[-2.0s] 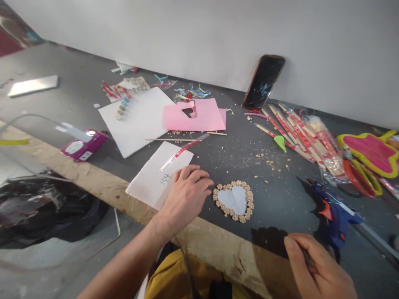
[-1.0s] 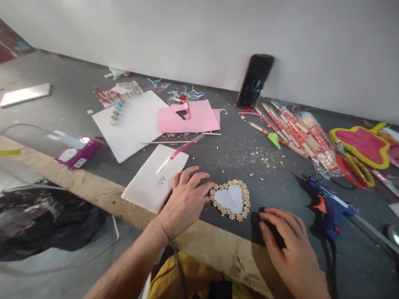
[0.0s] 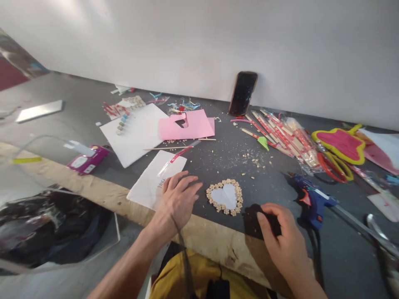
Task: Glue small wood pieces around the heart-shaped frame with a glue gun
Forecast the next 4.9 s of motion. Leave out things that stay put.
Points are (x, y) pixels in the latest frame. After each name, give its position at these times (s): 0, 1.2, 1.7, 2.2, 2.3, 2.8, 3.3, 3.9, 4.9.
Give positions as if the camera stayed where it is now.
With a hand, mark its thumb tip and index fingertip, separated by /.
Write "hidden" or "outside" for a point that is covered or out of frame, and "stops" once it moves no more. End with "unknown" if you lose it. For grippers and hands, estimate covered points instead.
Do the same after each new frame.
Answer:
left hand: (192, 192)/(202, 185) (242, 272)/(260, 253) (174, 116)/(177, 115) (195, 98)/(201, 124) (195, 121)/(199, 142) (206, 208)/(203, 165) (193, 189)/(210, 179) (231, 147)/(228, 150) (276, 161)/(276, 153)

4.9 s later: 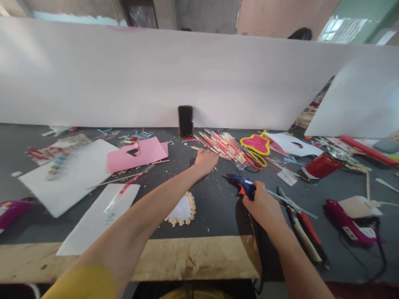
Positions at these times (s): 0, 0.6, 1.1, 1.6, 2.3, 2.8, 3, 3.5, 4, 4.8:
blue hot glue gun: (246, 186) (248, 195) (248, 195) (247, 195) (247, 196) (249, 196) (250, 197) (251, 195) (253, 195) (256, 197)
cluster of small wood pieces: (204, 167) (204, 167) (204, 167) (209, 166) (210, 169) (213, 175) (215, 178) (213, 179) (213, 180) (206, 180)
right hand: (247, 194)/(251, 186) (249, 206)/(249, 201) stops

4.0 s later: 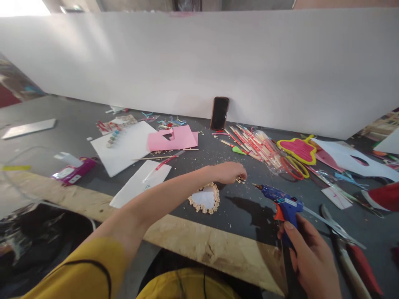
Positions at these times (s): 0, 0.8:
left hand: (236, 175)/(244, 180) (211, 153)/(212, 157)

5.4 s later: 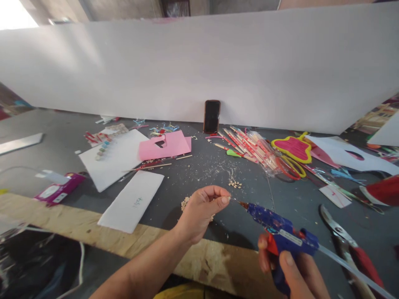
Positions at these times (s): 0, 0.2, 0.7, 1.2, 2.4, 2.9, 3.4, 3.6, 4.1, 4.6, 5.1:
blue hot glue gun: hidden (284, 212) (266, 199) hidden (274, 208) stops
small wood piece: (229, 197) (221, 194) (216, 203) (212, 207) (229, 214) (229, 213) (229, 213) (229, 214) (262, 212) (283, 188) hidden
left hand: (232, 196)/(228, 197) (224, 194)/(220, 196) (217, 202)/(215, 206) (214, 206)/(211, 210) (229, 212)/(227, 216) (228, 212)/(227, 218) (226, 212)/(226, 216) (227, 214)/(227, 214) (182, 189)/(179, 180) (142, 188)/(136, 183) (116, 187)/(110, 188)

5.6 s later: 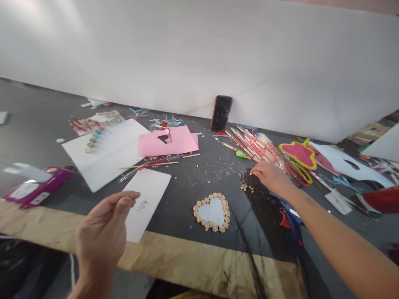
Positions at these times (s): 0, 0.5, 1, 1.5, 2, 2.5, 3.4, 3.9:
left hand: (129, 195)/(133, 195) (139, 196)/(135, 195) (217, 164)/(218, 148) (251, 170)/(249, 163) (254, 173)/(254, 157) (244, 153)/(240, 159) (222, 128)/(224, 125) (189, 134)/(187, 128)
right hand: (249, 173)/(249, 167) (252, 171)/(253, 166) (251, 170)/(251, 165) (257, 168)/(256, 166) (266, 169)/(263, 168) (255, 177)/(254, 171) (270, 148)/(266, 145) (348, 142)/(342, 149)

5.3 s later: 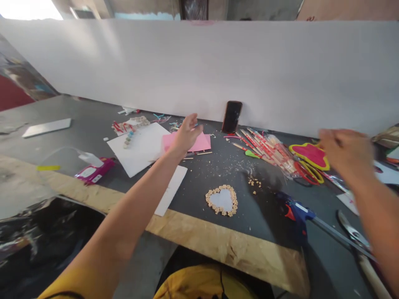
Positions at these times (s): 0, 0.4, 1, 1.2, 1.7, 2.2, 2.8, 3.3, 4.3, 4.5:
left hand: (205, 126)/(202, 116) (211, 181)/(216, 179) (212, 185)/(215, 185) (212, 193)/(214, 186) (211, 194)/(212, 187) (211, 196)/(211, 188) (206, 194)/(210, 188) (208, 190)/(210, 187) (206, 183)/(207, 189) (205, 183)/(207, 189)

